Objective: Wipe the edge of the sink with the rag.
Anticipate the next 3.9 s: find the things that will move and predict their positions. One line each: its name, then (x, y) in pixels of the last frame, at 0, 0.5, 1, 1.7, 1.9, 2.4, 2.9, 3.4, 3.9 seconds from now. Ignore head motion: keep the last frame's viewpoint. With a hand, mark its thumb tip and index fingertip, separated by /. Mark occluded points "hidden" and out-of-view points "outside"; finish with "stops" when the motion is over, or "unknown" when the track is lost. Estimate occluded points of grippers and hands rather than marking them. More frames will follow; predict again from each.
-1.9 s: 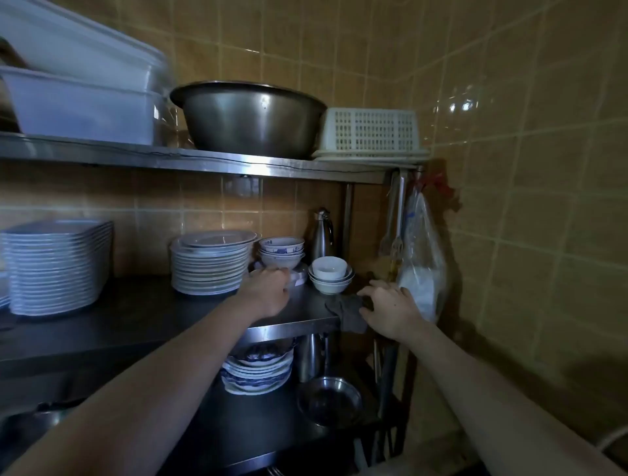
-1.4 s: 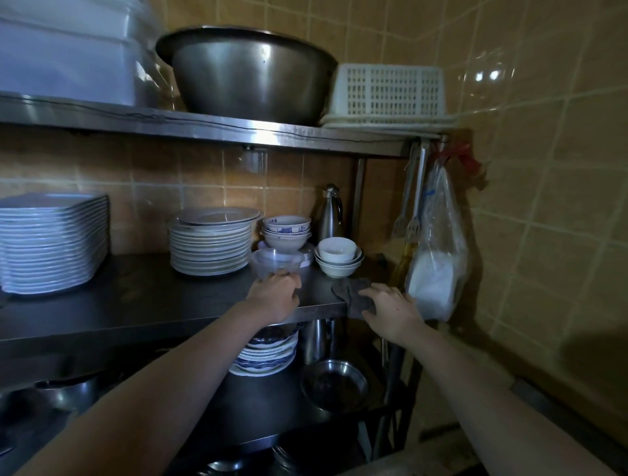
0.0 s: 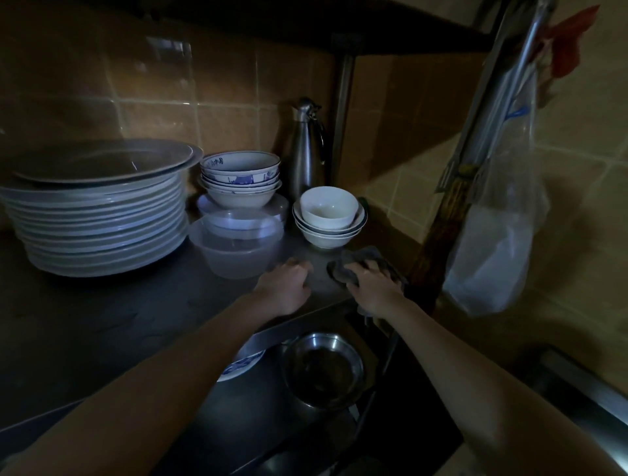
dark gray rag: (355, 267) (360, 278) (426, 336) outside outside outside (511, 465) (496, 448) (501, 441)
left hand: (308, 283)/(309, 273) (308, 283)/(311, 274) (361, 314)/(364, 303) (454, 415)/(455, 402) (458, 426)/(461, 416) (447, 429)/(450, 419) (450, 427)/(453, 419) (446, 421)/(451, 414) (454, 429)/(456, 418)
right hand: (349, 281)/(345, 262) (367, 300)/(351, 279) (442, 341)/(425, 317) outside/(562, 454) outside/(573, 466) outside/(543, 472) (528, 469)/(518, 445) (495, 455)/(489, 430) (503, 444)/(495, 418)

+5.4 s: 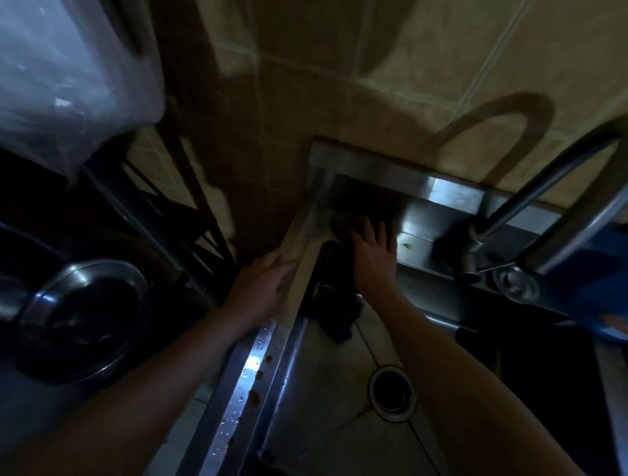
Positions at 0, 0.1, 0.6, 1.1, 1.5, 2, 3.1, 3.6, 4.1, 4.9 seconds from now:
dark gray rag: (357, 228) (377, 233) (393, 228) (376, 233) (393, 231) (321, 213) (290, 279) (247, 373) (250, 363) (223, 453)
left hand: (284, 283)/(298, 257) (284, 283)/(298, 259) (287, 279)/(302, 259) (281, 280)/(302, 258) (279, 276)/(289, 254) (230, 295)/(241, 271) (201, 399)/(205, 363) (194, 463)/(203, 419) outside/(179, 457) outside
right hand: (358, 251)/(354, 225) (375, 258)/(372, 228) (392, 262)/(389, 234) (378, 256)/(369, 230) (392, 250)/(388, 230) (317, 232)/(310, 216) (290, 291)/(278, 272) (258, 395)/(240, 371) (259, 385)/(244, 359) outside/(224, 458)

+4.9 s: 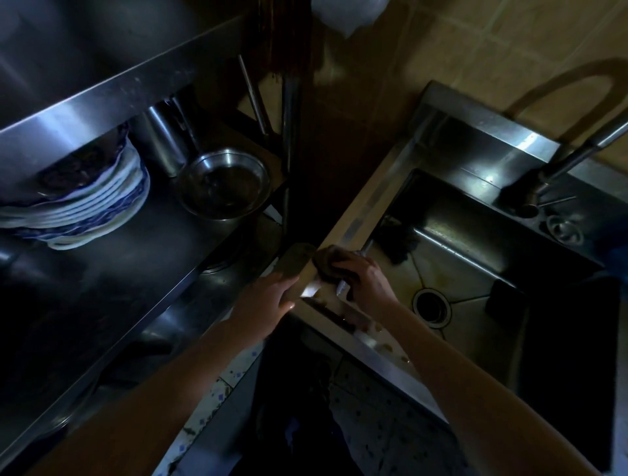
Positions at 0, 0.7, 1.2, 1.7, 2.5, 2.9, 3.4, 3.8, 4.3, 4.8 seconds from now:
dark gray rag: (334, 264) (335, 316) (324, 299) (372, 327) (423, 360) (353, 314) (425, 364) (458, 387) (499, 419) (529, 437)
left hand: (295, 299)/(299, 269) (293, 302)/(299, 276) (289, 300)/(301, 275) (305, 297)/(315, 273) (337, 315)/(338, 280) (317, 312)/(320, 275) (359, 334)/(357, 298) (396, 356)/(395, 322) (429, 375)/(422, 349) (476, 407)/(465, 376)
right hand: (346, 283)/(334, 267) (358, 325)/(342, 330) (335, 316)/(320, 296) (371, 347)/(368, 326) (423, 376)/(421, 354) (347, 332)/(346, 299) (427, 387)/(420, 357) (455, 403)/(448, 375) (502, 442)/(495, 416) (525, 462)/(513, 431)

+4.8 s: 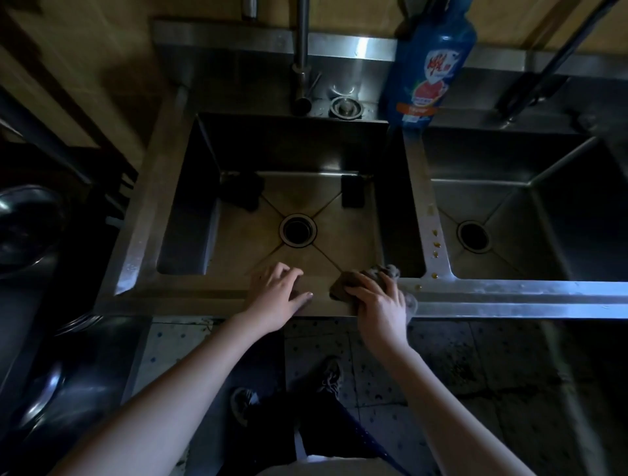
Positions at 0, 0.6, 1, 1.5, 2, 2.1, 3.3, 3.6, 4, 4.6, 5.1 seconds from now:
dark gray rag: (358, 286) (422, 286) (381, 288) (425, 276) (420, 240) (420, 242) (426, 229) (417, 195) (410, 164) (412, 180) (405, 146)
left hand: (311, 290)/(301, 271) (349, 297)/(334, 275) (349, 296)/(335, 275) (359, 292)/(343, 268) (408, 283)/(381, 265) (414, 282)/(385, 264) (416, 278)/(389, 260) (424, 256)/(398, 244) (430, 222)/(405, 218) (424, 225)/(403, 216) (419, 221)/(410, 198)
right hand: (361, 305)/(347, 288) (423, 306)/(412, 289) (384, 306)/(368, 288) (430, 293)/(414, 278) (430, 250)/(412, 242) (432, 254)/(414, 246) (434, 239)/(417, 235) (428, 212)/(409, 202) (426, 175)/(404, 167) (422, 191)/(406, 187) (415, 150)/(398, 149)

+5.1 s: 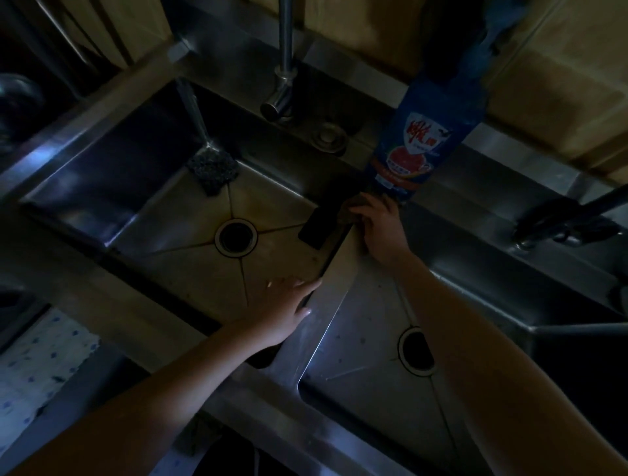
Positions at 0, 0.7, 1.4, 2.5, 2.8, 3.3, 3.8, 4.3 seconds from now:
dark gray rag: (360, 209) (358, 214) (302, 318) (185, 324) (138, 298) (116, 278) (84, 256) (34, 227)
left hand: (312, 303)/(321, 271) (321, 319)/(318, 274) (256, 338)/(259, 304) (111, 290)/(125, 275) (72, 275)/(85, 261) (47, 253)/(55, 236) (23, 225)/(33, 207) (12, 180)/(27, 166)
right hand: (368, 220)/(352, 209) (368, 224)/(352, 215) (305, 341)/(291, 327) (172, 339)/(173, 314) (121, 310)/(123, 287) (102, 302)/(98, 273) (67, 276)/(70, 253) (17, 239)/(24, 222)

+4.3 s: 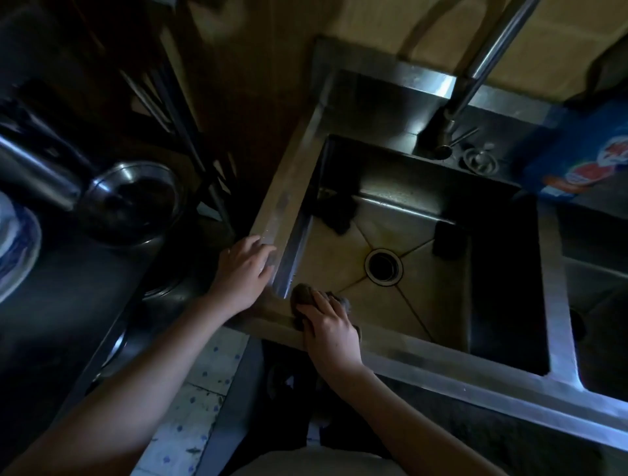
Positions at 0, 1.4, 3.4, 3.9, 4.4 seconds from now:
dark gray rag: (312, 305) (285, 280) hidden (287, 273) (296, 294)
left hand: (270, 268)/(272, 251) (287, 208)/(292, 186) (289, 203)/(300, 185) (288, 203)/(299, 184) (280, 239)/(289, 210)
right hand: (307, 321)/(297, 303) (289, 266)/(285, 264) unknown

